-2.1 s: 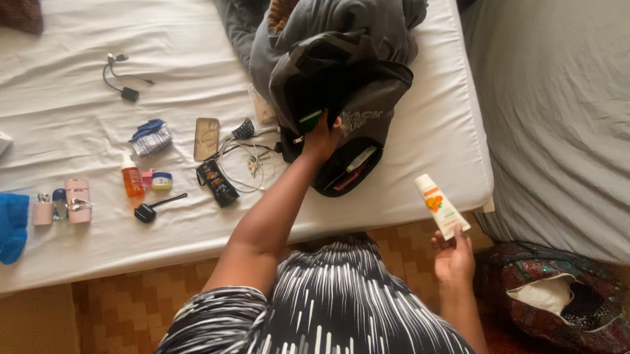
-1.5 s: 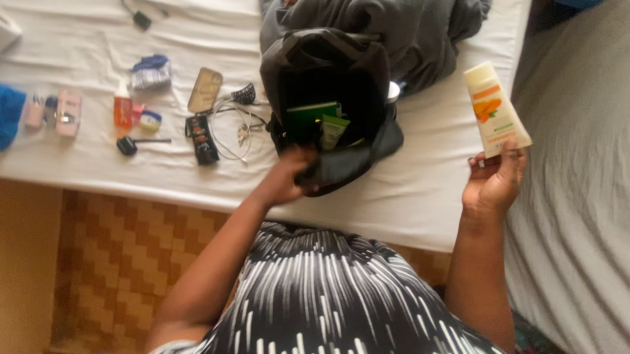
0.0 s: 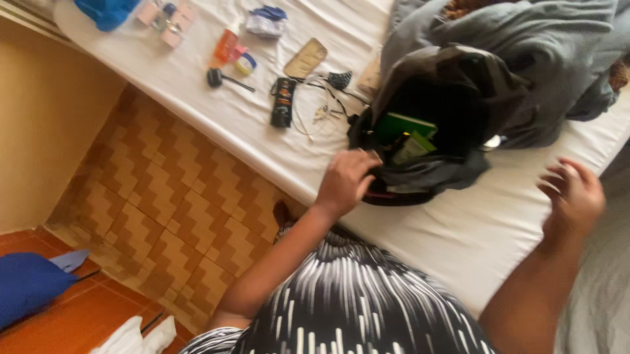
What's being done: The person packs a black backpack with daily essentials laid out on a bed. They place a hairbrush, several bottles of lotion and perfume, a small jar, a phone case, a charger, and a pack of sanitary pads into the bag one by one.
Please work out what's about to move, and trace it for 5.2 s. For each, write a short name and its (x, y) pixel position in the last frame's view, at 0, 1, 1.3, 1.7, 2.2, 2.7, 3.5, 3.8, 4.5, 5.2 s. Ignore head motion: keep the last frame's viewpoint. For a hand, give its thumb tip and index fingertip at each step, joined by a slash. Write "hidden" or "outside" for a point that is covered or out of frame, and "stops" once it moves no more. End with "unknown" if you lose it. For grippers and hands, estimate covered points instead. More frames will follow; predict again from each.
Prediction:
black and grey backpack: (433, 128) (405, 146) (405, 146) (405, 146) (405, 146) (405, 146) (405, 146) (405, 146) (405, 146) (429, 167)
black earbud case with strap: (215, 78) (215, 78) (215, 78) (215, 78) (210, 74) (192, 36) (193, 47) (231, 103) (300, 196) (392, 134)
left hand: (370, 184)/(375, 162) (182, 158)/(174, 123) (147, 134)/(143, 110) (163, 97)/(163, 81) (158, 83)/(161, 67) (182, 55)/(191, 64) (189, 62)/(194, 55) (218, 119)/(222, 114) (297, 160)/(310, 153) (345, 167)/(362, 154)
right hand: (571, 167)/(565, 159) (242, 143)/(235, 119) (250, 106)/(251, 86) (243, 73)/(246, 60) (218, 97)/(221, 81) (212, 48)/(206, 51) (228, 83)/(241, 79) (261, 121)/(270, 115) (312, 200)/(321, 189) (386, 141)/(396, 129)

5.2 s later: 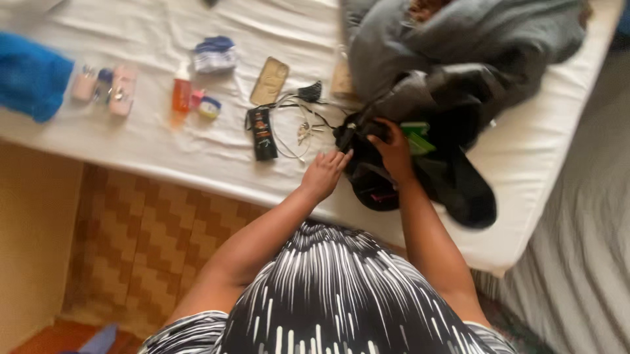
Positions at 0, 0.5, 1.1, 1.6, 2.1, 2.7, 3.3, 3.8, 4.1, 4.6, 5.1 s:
black earbud case with strap: (375, 131) (357, 140) hidden hidden hidden hidden hidden hidden hidden hidden hidden
short thin black cable: outside outside outside outside outside outside (193, 65) (227, 101) (281, 154) (340, 186) (353, 156)
left hand: (335, 169)/(348, 150) (341, 162)/(345, 156) (344, 165)/(346, 164) (343, 163)/(349, 158) (276, 186)/(271, 170) (181, 156)/(179, 146) (155, 96)/(145, 74) (229, 106)/(244, 103) (277, 147)/(286, 147) (324, 164)/(341, 161) (343, 176)/(352, 169)
right hand: (369, 134)/(376, 117) (351, 145)/(361, 129) (358, 159)/(359, 154) (351, 160)/(349, 148) (317, 148)/(312, 134) (238, 24)/(240, 0) (220, 69)/(226, 66) (261, 115)/(265, 112) (293, 168)/(290, 160) (343, 191)/(345, 183) (358, 152)/(356, 149)

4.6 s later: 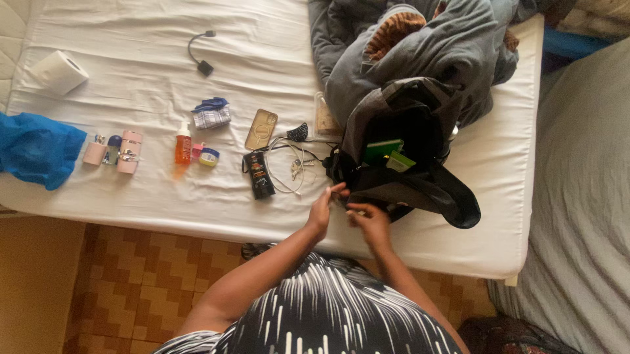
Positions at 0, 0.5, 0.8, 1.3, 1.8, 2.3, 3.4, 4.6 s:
black and grey backpack: (399, 152) (406, 157) (408, 155) (409, 156) (409, 156) (409, 156) (409, 156) (416, 164)
short thin black cable: (345, 204) (352, 178) hidden hidden hidden hidden hidden hidden
black adapter with short cable: (199, 62) (199, 62) (199, 62) (199, 62) (199, 62) (206, 66) (317, 155) hidden
left hand: (327, 191)/(342, 187) (346, 199)/(353, 192) (344, 194)/(346, 191) (321, 201)/(337, 180) (231, 183)/(218, 160) (194, 191)/(181, 174) (301, 175)/(307, 171) (343, 191)/(347, 187)
right hand: (348, 212)/(349, 205) (355, 177)/(353, 174) (355, 184)/(355, 182) (348, 165)/(348, 162) (255, 137)/(243, 118) (221, 88)/(221, 77) (341, 170)/(340, 155) (359, 180)/(362, 166)

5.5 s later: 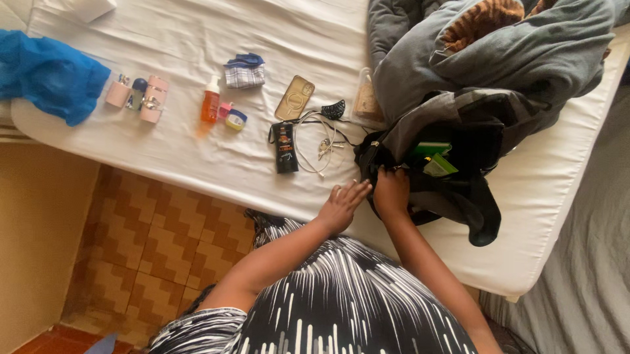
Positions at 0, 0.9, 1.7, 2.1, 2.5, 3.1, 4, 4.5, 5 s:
black and grey backpack: (438, 159) (438, 159) (438, 159) (438, 159) (438, 159) (438, 159) (422, 164) (433, 166) (430, 157)
small pink perfume bottle: (118, 92) (118, 92) (118, 92) (121, 98) (133, 114) (311, 152) (498, 181) (404, 172) hidden
left hand: (349, 208)/(368, 186) (267, 173)/(266, 171) (128, 117)/(114, 106) (127, 108)/(111, 94) (129, 121)/(139, 111) (277, 128)/(284, 123) (396, 230)/(416, 231) (404, 235)/(406, 231) (399, 228)/(408, 222)
right hand: (380, 180)/(382, 167) (328, 179)/(323, 174) (184, 147)/(178, 136) (210, 158)/(208, 147) (171, 140)/(171, 112) (328, 149)/(326, 142) (510, 190)/(517, 180) (407, 175)/(406, 169) (388, 177)/(390, 176)

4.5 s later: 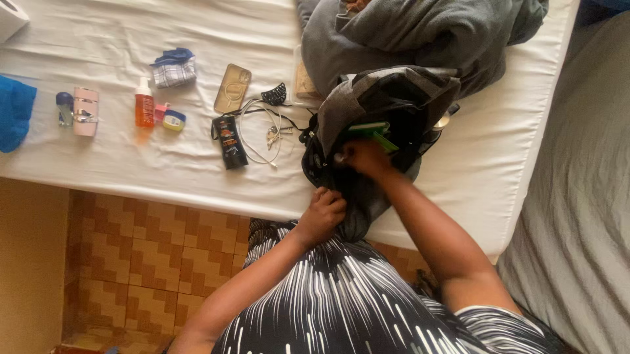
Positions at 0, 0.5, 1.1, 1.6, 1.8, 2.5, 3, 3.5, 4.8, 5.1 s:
black and grey backpack: (376, 146) (368, 137) (350, 134) stops
tall pink perfume bottle with silver bands: (86, 112) (86, 112) (86, 112) (86, 112) (86, 112) (94, 116) (68, 123) (53, 141) (44, 208) (50, 205)
left hand: (337, 220)/(340, 216) (332, 214)/(339, 207) (245, 199)/(237, 183) (150, 177)/(146, 170) (118, 146)/(91, 134) (99, 123)/(99, 113) (71, 149)/(44, 106) (59, 184)/(89, 133) (19, 175)/(77, 198) (34, 164)/(80, 187)
right hand: (342, 159)/(342, 153) (335, 162)/(338, 161) (340, 108)/(343, 105) (114, 172)/(103, 148) (61, 162)/(53, 140) (91, 157)/(91, 137) (84, 98)/(108, 104) (73, 114)/(91, 100) (94, 224)/(71, 228) (96, 230)/(69, 234)

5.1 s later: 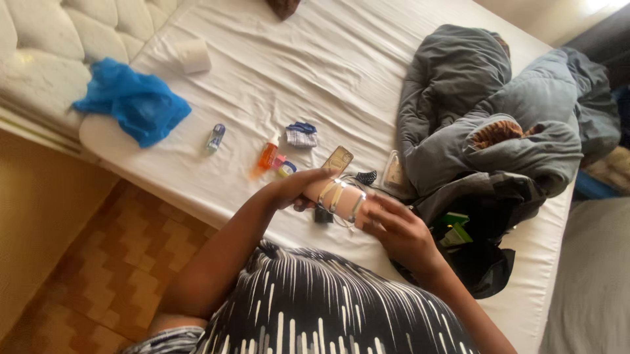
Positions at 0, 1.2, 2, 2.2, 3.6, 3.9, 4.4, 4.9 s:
black and grey backpack: (471, 231) (471, 231) (471, 231) (471, 231) (471, 231) (471, 231) (471, 231) (447, 222)
tall pink perfume bottle with silver bands: (340, 200) (359, 199) (355, 207) (363, 212) (347, 219) (331, 221) (448, 264) (455, 226)
left hand: (333, 170)/(326, 196) (353, 191)/(345, 183) (352, 183)/(340, 186) (364, 206)/(352, 189) (326, 223)/(323, 196) (310, 231)/(319, 197) (343, 263)/(378, 229) (406, 256)/(416, 254)
right hand: (365, 228)/(359, 223) (400, 199)/(377, 204) (394, 212)/(379, 210) (390, 197)/(368, 213) (356, 231)/(361, 211) (343, 233)/(343, 220) (454, 276)/(464, 266) (454, 233)/(459, 219)

